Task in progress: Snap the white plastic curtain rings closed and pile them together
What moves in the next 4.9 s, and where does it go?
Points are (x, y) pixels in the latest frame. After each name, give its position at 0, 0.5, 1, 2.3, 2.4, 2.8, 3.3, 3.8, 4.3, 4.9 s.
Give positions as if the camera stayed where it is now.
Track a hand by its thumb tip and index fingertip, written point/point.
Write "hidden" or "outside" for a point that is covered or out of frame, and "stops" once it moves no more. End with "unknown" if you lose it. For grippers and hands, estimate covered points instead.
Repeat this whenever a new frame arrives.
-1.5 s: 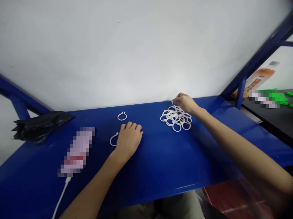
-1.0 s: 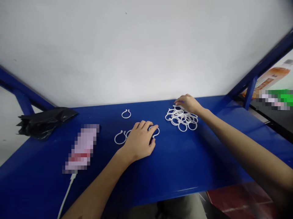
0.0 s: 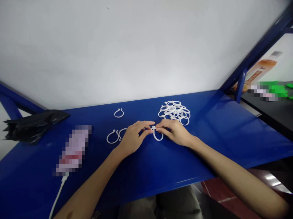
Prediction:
white plastic curtain ring: (119, 113) (119, 113) (119, 113) (139, 125) (138, 125) (141, 123) (151, 125) (153, 134) (160, 125) (183, 110)
left hand: (152, 129)/(155, 126) (152, 127)/(150, 131) (154, 131)/(151, 138) (144, 126)/(145, 122) (144, 127)/(142, 120) (142, 127)/(144, 122) (152, 131)/(155, 128) (149, 127)/(149, 129) (147, 126)/(142, 120) (152, 132)/(154, 128)
right hand: (157, 130)/(154, 130) (158, 129)/(154, 129) (157, 134)/(154, 137) (165, 103)/(163, 105) (165, 103)/(163, 104) (157, 111)/(153, 112) (154, 124)/(152, 123) (152, 130)/(152, 132) (159, 122)/(155, 122) (180, 107)/(181, 109)

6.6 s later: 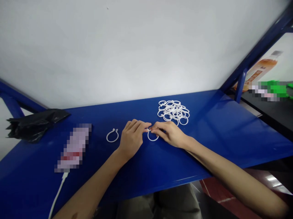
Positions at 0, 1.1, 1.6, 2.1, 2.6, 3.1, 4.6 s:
white plastic curtain ring: (153, 135) (179, 103) hidden hidden hidden hidden hidden
white plastic curtain ring: (112, 136) hidden (149, 130) (150, 129) (152, 136) (186, 102) hidden
left hand: (146, 126)/(151, 125) (151, 132)/(154, 125) (151, 130)/(153, 129) (149, 124)/(144, 128) (150, 125)/(147, 130) (150, 129)/(150, 125) (150, 131)/(149, 123)
right hand: (153, 130)/(152, 132) (181, 100)/(179, 101) (155, 127)/(151, 127) (153, 127)/(151, 126) (152, 133)/(150, 135) (186, 100)/(185, 100) (167, 112)/(169, 102)

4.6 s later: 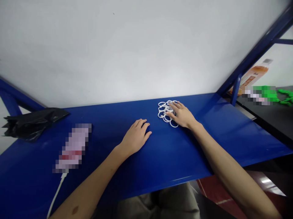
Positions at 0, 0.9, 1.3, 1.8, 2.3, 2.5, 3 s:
right hand: (166, 113)/(169, 104) (164, 115)/(168, 105) (161, 117)/(165, 104) (162, 116)/(166, 104) (165, 111)/(168, 99) (177, 104)/(175, 98) (161, 124)/(161, 122)

